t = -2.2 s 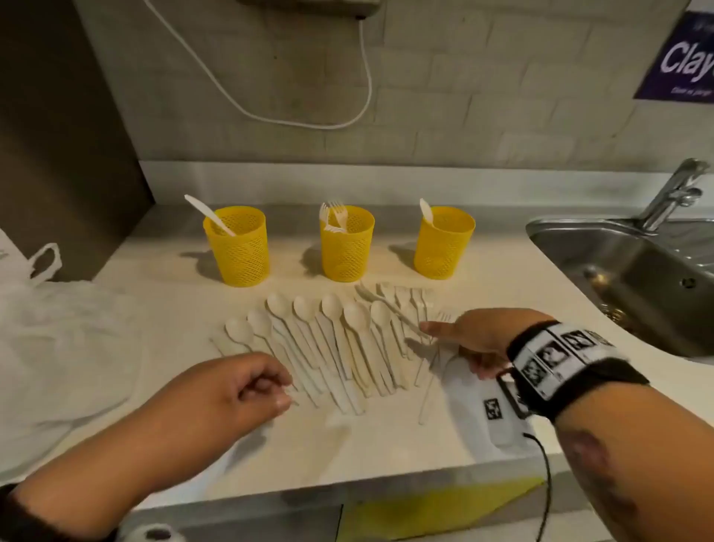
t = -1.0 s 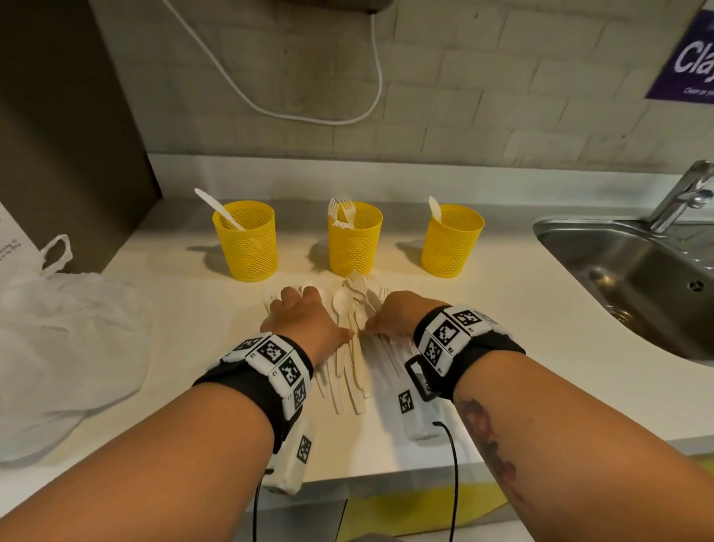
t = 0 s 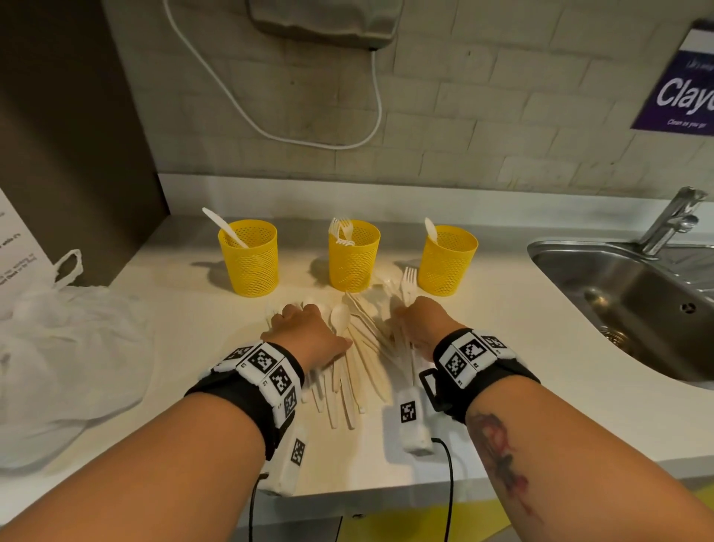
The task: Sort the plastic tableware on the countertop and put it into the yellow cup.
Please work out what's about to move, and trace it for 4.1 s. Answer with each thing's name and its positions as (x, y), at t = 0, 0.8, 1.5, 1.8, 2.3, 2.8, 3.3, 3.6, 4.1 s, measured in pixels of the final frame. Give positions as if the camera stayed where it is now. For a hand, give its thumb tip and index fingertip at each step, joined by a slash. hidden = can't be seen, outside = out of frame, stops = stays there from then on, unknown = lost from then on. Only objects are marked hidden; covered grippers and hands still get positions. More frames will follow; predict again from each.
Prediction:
bunch of white plastic spoons and forks: (404, 304) (379, 203) (354, 219) (351, 225) (347, 219) (312, 218) (310, 230) (318, 202) (291, 202)
bunch of mixed white plastic cutlery: (338, 363) (325, 347) stops
white plastic spoons: hidden hidden hidden hidden hidden hidden (351, 218) (340, 202) (378, 205)
left hand: (354, 338)/(311, 317) (312, 244)/(351, 271) (320, 232)/(349, 264) (317, 238)/(351, 270) (322, 212)/(355, 239) (330, 225)/(343, 226) (328, 229)/(329, 242) (327, 220)/(338, 228) (306, 212)/(311, 223)
right hand: (393, 311)/(395, 322) (355, 212)/(355, 207) (325, 236)/(323, 229) (325, 238)/(323, 238) (317, 241)/(310, 246) (316, 255)/(325, 264) (351, 209)/(344, 213) (299, 208)/(313, 225) (372, 204)/(363, 195)

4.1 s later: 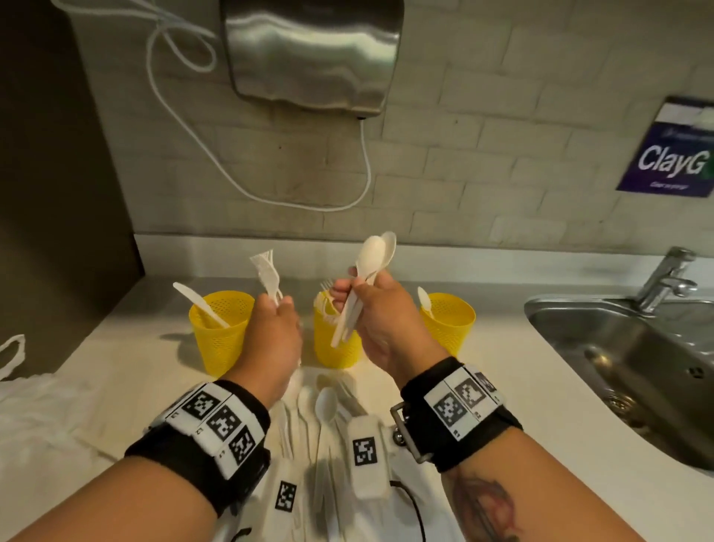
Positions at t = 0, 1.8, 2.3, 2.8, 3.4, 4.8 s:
bunch of white plastic knives, spoons and forks: hidden (319, 440) (319, 440) (319, 440) (307, 424) (326, 274)
bunch of mixed white plastic cutlery: (318, 441) (318, 441) (318, 441) (318, 441) (310, 480) (288, 444)
white plastic spoons: (366, 282) (441, 304) stops

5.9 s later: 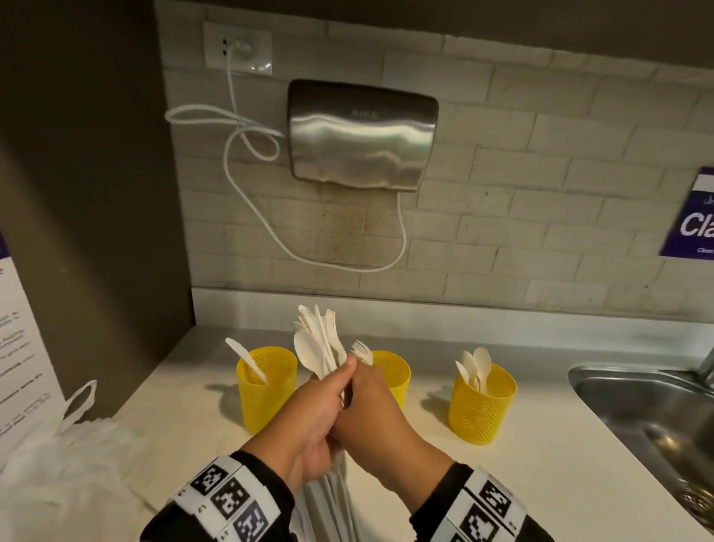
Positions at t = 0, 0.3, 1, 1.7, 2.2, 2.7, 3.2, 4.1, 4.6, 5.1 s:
bunch of white plastic knives, spoons and forks: (326, 352) (325, 368) (321, 355) (325, 348) (329, 349) (313, 351) (318, 344) (349, 335) (352, 342) (341, 344)
white plastic forks: hidden (335, 351) (368, 361) (393, 342) hidden hidden hidden (376, 362) stops
bunch of white plastic knives: hidden hidden hidden hidden (349, 325) (360, 329) (353, 319) (358, 314) (367, 321) (359, 319)
left hand: (359, 355)/(370, 365) (346, 361)/(361, 359) (351, 368)/(358, 365) (349, 369)/(355, 379) (354, 375)/(363, 372) (341, 358)/(346, 352) (338, 352)/(346, 358) (366, 362)/(375, 369) (371, 360)/(381, 366) (357, 372)/(365, 363)
right hand: (324, 397)/(323, 371) (354, 382)/(333, 353) (363, 347)/(344, 348) (384, 342)/(389, 351) (337, 343)/(328, 354) (340, 347)/(327, 341) (353, 339)/(335, 337) (438, 316)/(439, 318) (483, 369)/(500, 356) (337, 347)/(334, 346)

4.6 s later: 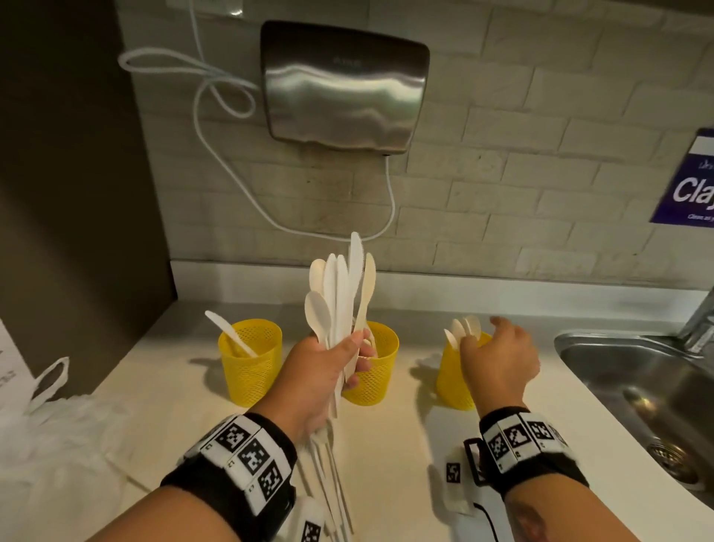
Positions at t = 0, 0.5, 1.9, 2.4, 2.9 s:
bunch of white plastic knives, spoons and forks: (339, 313) (324, 316) (197, 338) (244, 305) hidden
bunch of white plastic knives: (353, 291) (344, 289) (254, 289) (231, 331) (231, 331)
left hand: (357, 331)/(368, 337) (342, 343)/(351, 334) (220, 339)/(231, 352) (258, 325)/(268, 326) unknown
right hand: (472, 337)/(489, 324) (322, 318)/(318, 316) (249, 318)/(254, 327) (232, 312)/(237, 312) unknown

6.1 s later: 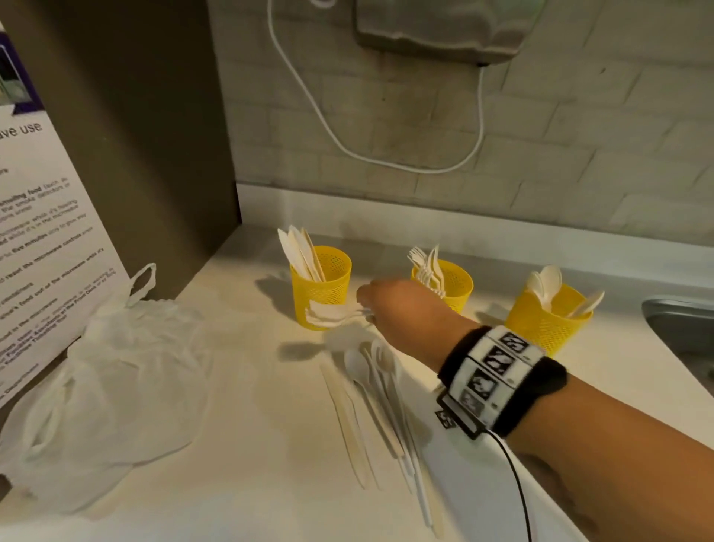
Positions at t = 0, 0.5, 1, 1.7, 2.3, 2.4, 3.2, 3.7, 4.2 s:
bunch of mixed white plastic cutlery: (379, 413) (379, 413) (386, 396) (380, 383) (390, 339) (389, 323) (353, 280) (347, 274) (361, 241)
cream plastic knife: hidden hidden hidden hidden hidden hidden (403, 324) (406, 286) (370, 224)

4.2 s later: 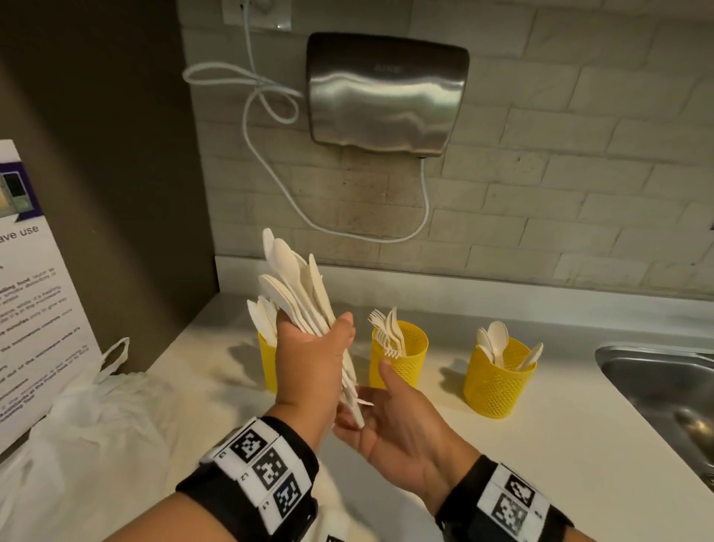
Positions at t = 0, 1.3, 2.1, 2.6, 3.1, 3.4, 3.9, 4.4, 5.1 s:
bunch of mixed white plastic cutlery: (310, 313) (337, 343) (321, 333) (322, 323) (318, 325) (321, 329) (330, 326) (251, 323) (345, 326)
cream plastic knife: (322, 296) (373, 333) (363, 345) (349, 343) (337, 342) (346, 335) (361, 327) (310, 294) hidden
white plastic fork: hidden (355, 333) (351, 336) (351, 328) (410, 290) (425, 313) hidden hidden hidden
left hand: (348, 314)/(316, 301) (361, 358)/(364, 337) (355, 359)/(355, 339) (353, 357)/(354, 332) (343, 343)/(342, 340) (352, 351)/(343, 347) (364, 354)/(354, 349) (284, 337)/(282, 339) (360, 345)/(368, 333)
right hand: (377, 358)/(339, 385) (363, 337)/(352, 336) (353, 347)/(351, 343) (350, 333)/(345, 334) (400, 286)/(399, 289) (414, 319)/(423, 314) (357, 315)/(356, 319) (312, 285)/(307, 292) (368, 320)/(360, 328)

